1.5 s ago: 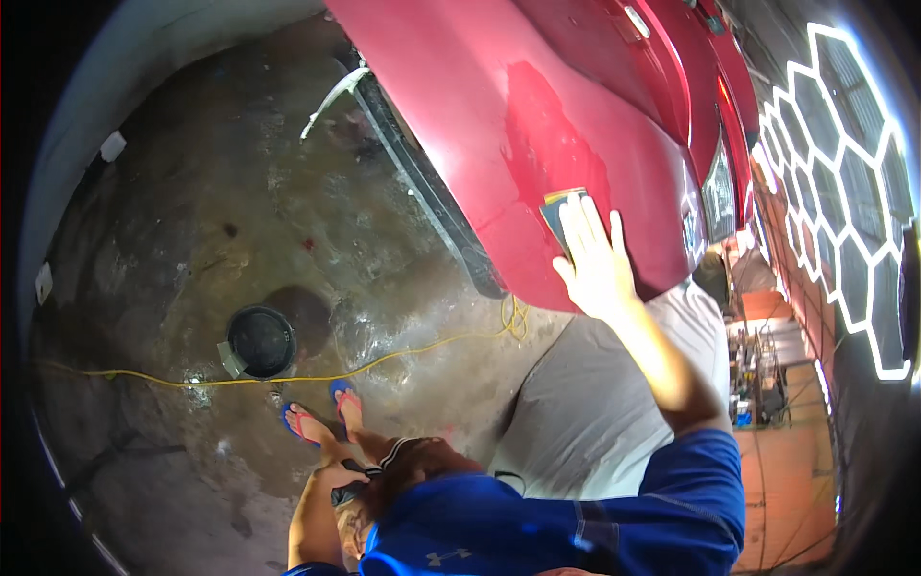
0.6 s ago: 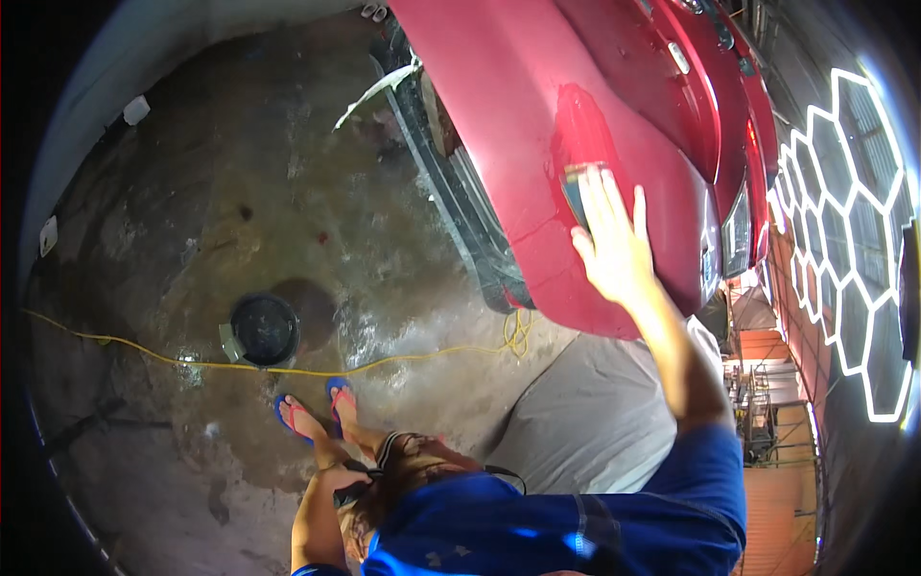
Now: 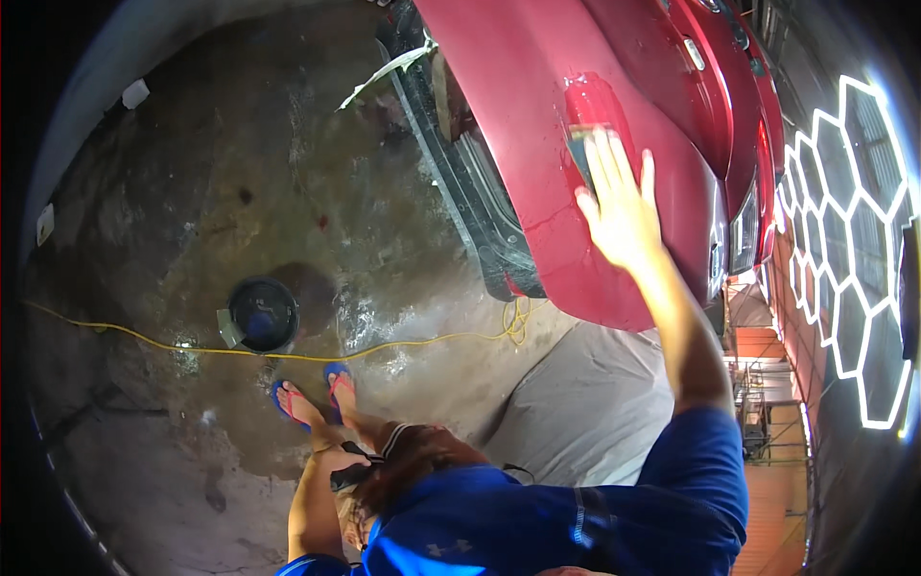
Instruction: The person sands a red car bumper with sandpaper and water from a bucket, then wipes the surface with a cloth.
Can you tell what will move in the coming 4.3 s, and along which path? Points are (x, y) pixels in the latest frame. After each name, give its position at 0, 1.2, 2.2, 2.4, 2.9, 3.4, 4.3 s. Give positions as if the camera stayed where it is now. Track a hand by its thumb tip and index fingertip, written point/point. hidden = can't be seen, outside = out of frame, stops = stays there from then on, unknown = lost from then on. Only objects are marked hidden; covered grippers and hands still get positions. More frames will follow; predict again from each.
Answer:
sanding block with sandpaper: (587, 154) (596, 160) (575, 398) (517, 417) (518, 412) (510, 443) (512, 426)
dark wiping cloth: (350, 474) (348, 480) (303, 243) (471, 11) (610, 210) (541, 136) (580, 106)
left hand: (365, 468)/(340, 459) (366, 475)/(340, 467) (318, 258)/(311, 237) (491, 50)/outside (607, 254)/(611, 208) (559, 148)/(546, 116) (589, 155)/(586, 89)
right hand: (585, 207)/(598, 156) (598, 214)/(612, 162) (568, 405)/(568, 379) (535, 430)/(515, 413) (531, 419)/(508, 412) (522, 450)/(505, 437) (523, 429)/(511, 417)

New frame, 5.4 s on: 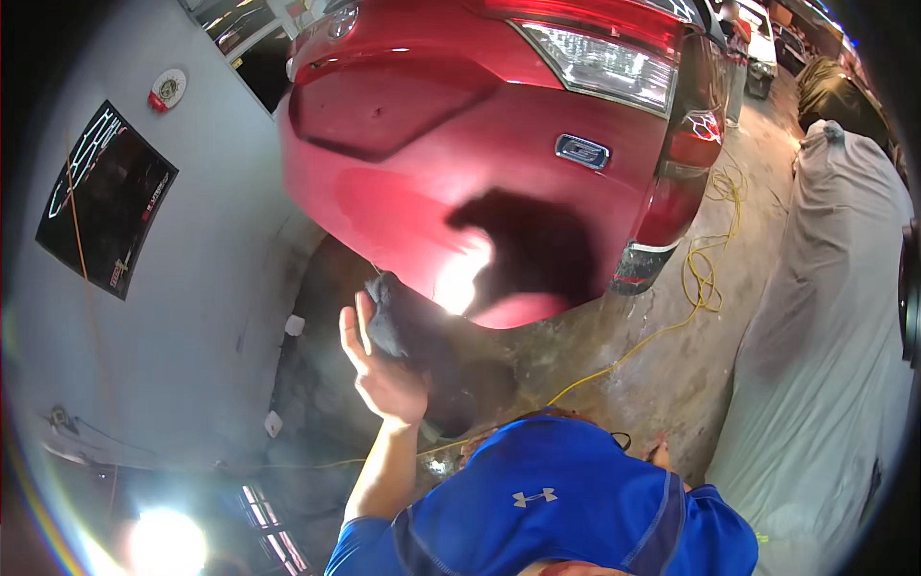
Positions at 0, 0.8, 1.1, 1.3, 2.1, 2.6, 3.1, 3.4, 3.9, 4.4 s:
sanding block with sandpaper: hidden hidden (651, 446) (667, 424) (582, 392) (595, 383) (607, 375) (614, 371) hidden hidden
dark wiping cloth: (407, 328) (584, 236) (549, 241) (422, 207) (608, 405) (656, 435) (606, 381) (610, 397) (658, 450) (661, 438)
left hand: (404, 333)/(384, 307) (632, 270)/(599, 198) (589, 270)/(553, 196) (459, 213)/(395, 169) (585, 404)/(592, 402) (522, 457)/(525, 463) (593, 413)/(601, 392) (593, 323)/(615, 263) (492, 218)/(474, 143) (363, 186)/(331, 181)
right hand: (659, 432)/(648, 440) (650, 445)/(635, 455) (663, 437)/(647, 447) (676, 419)/(659, 429) (602, 392)/(584, 402) (648, 426)/(644, 433) (618, 373)/(611, 386) (619, 379)/(616, 388) (670, 421)/(663, 436) (676, 414)/(671, 426)

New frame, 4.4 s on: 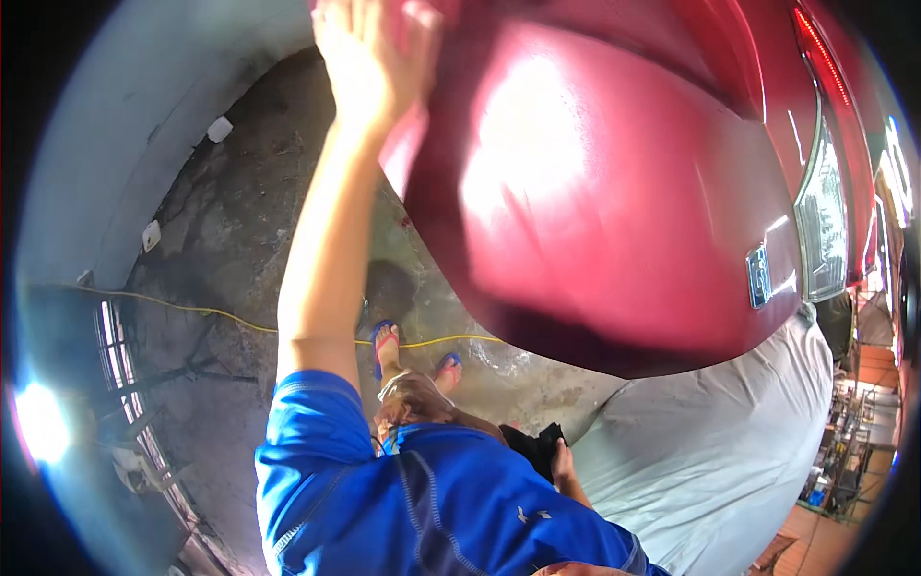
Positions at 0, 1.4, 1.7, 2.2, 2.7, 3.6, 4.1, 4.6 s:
dark wiping cloth: (535, 448) (529, 441) (527, 425) (520, 472) (503, 393) (491, 429) (497, 420) (497, 423)
left hand: (452, 29)/outside (617, 336)/(700, 267) (602, 196)/(646, 86) (382, 286)/(369, 271) (412, 432)/(424, 423) outside (552, 242)/(585, 138) (554, 380)/(619, 299)
right hand: (560, 437)/(547, 441) (551, 425)/(543, 429) (555, 425)/(540, 427) (530, 465)/(524, 469) (522, 391)/(516, 388) (512, 417)/(510, 412) (522, 409)/(517, 409) (518, 412)/(516, 407)

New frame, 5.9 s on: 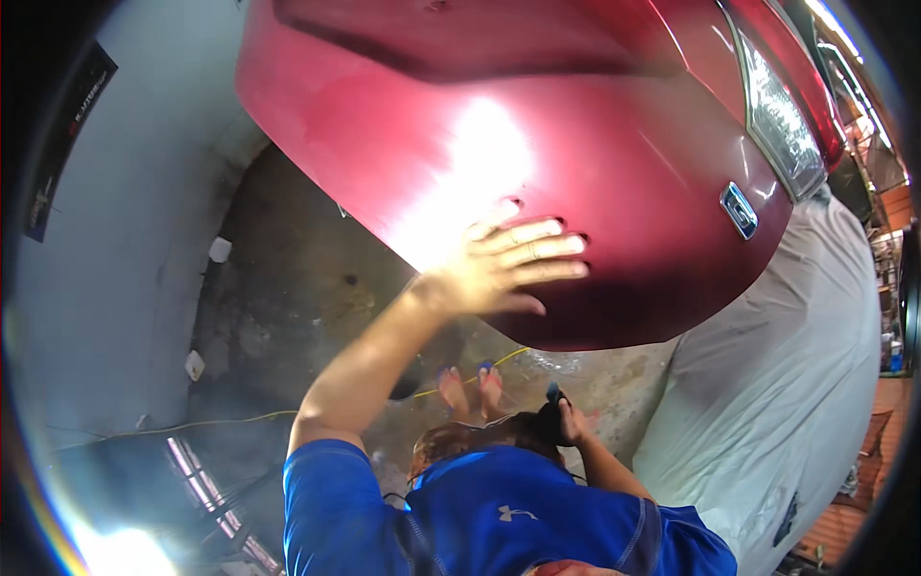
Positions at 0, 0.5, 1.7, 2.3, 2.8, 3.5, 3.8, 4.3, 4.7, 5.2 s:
sanding block with sandpaper: (554, 395) hidden (420, 375) (398, 368) (390, 360) (411, 358) (415, 362) (394, 327) (604, 245) (602, 228)
dark wiping cloth: (547, 422) (564, 421) (470, 468) (472, 478) (467, 478) (466, 478) (458, 472) (441, 446) (389, 431) (428, 449)
gray-green sandpaper sheet: (367, 388) (367, 388) (367, 388) (367, 388) (383, 375) hidden hidden hidden (384, 367) (384, 367)
left hand: (538, 313)/(582, 264) (319, 158)/(297, 149) (477, 483)/(462, 468) (483, 493)/(466, 483) (476, 492)/(461, 484) (474, 492)/(456, 481) (469, 485)/(452, 475) (447, 455)/(430, 447) (397, 442)/(378, 436) (439, 459)/(421, 452)
right hand: (564, 400)/(561, 392) (581, 397)/(576, 400) (422, 385)/(425, 371) (388, 373)/(393, 367) (387, 366)/(390, 364) (410, 366)/(410, 357) (410, 357)/(410, 356) (405, 342)/(395, 313) (584, 297)/(578, 238) (590, 275)/(569, 209)

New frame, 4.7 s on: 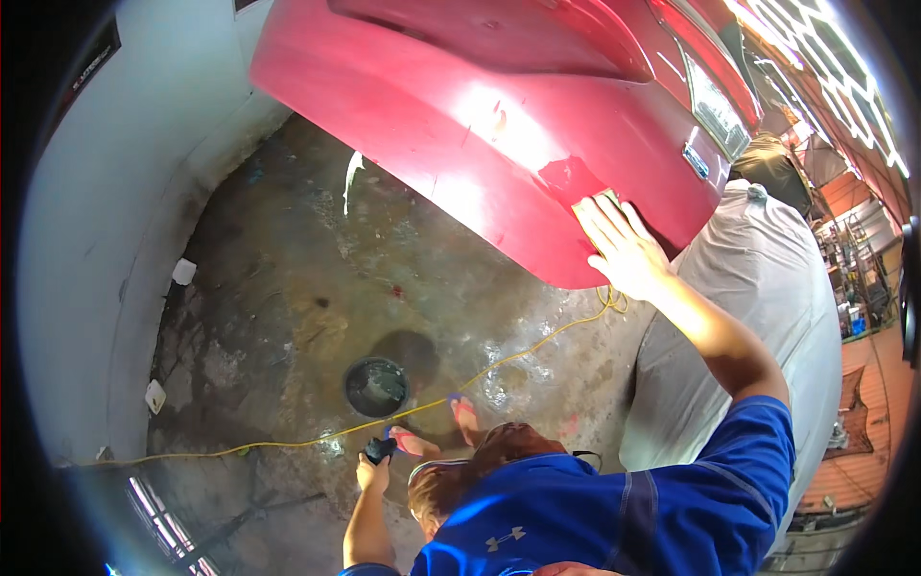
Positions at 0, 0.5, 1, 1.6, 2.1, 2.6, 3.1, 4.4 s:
sanding block with sandpaper: (600, 212) (599, 197) (484, 91) (493, 149) (463, 100) (474, 128) (505, 171) (594, 212)
dark wiping cloth: (378, 449) (422, 464) (462, 453) (461, 455) (470, 452) stops
left hand: (389, 460)/(367, 457) (436, 472)/(414, 469) (488, 468)/(448, 451) (489, 468)/(449, 450) (495, 466)/(457, 451) (497, 462)/(458, 452) (502, 461)/(471, 446) (501, 462)/(467, 446)
right hand: (586, 257)/(580, 207) (591, 237)/(573, 184) (514, 151)/(485, 109) (498, 174)/(466, 131) (459, 137)/(436, 93) (483, 145)/(463, 99) (530, 183)/(506, 138) (580, 272)/(570, 199)

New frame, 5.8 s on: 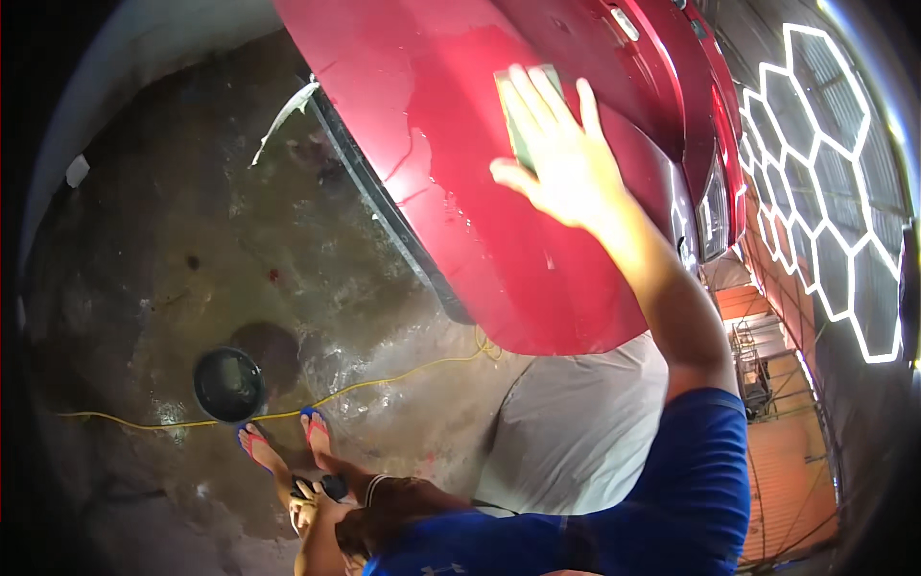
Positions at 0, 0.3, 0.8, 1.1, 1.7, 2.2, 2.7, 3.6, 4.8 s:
sanding block with sandpaper: (530, 108) (590, 210) (523, 110) (576, 294) (500, 268) (238, 374) (242, 372) (257, 391) (545, 285)
dark wiping cloth: (327, 488) (324, 483) (327, 483) (318, 488) (320, 489) (326, 515) (321, 517) (311, 518) (293, 471)
left hand: (353, 507)/(313, 485) (349, 506)/(306, 481) (354, 505)/(308, 481) (350, 510)/(299, 484) (346, 503)/(310, 491) (348, 538)/(320, 530) (345, 543)/(318, 533) (334, 537)/(305, 531) (318, 494)/(277, 479)
right hand: (528, 268)/(549, 187) (556, 265)/(576, 186) (508, 178)/(513, 102) (549, 333)/(546, 261) (489, 304)/(484, 272) (233, 378)/(235, 371) (242, 372)/(245, 365) (263, 381)/(256, 375) (521, 312)/(565, 243)

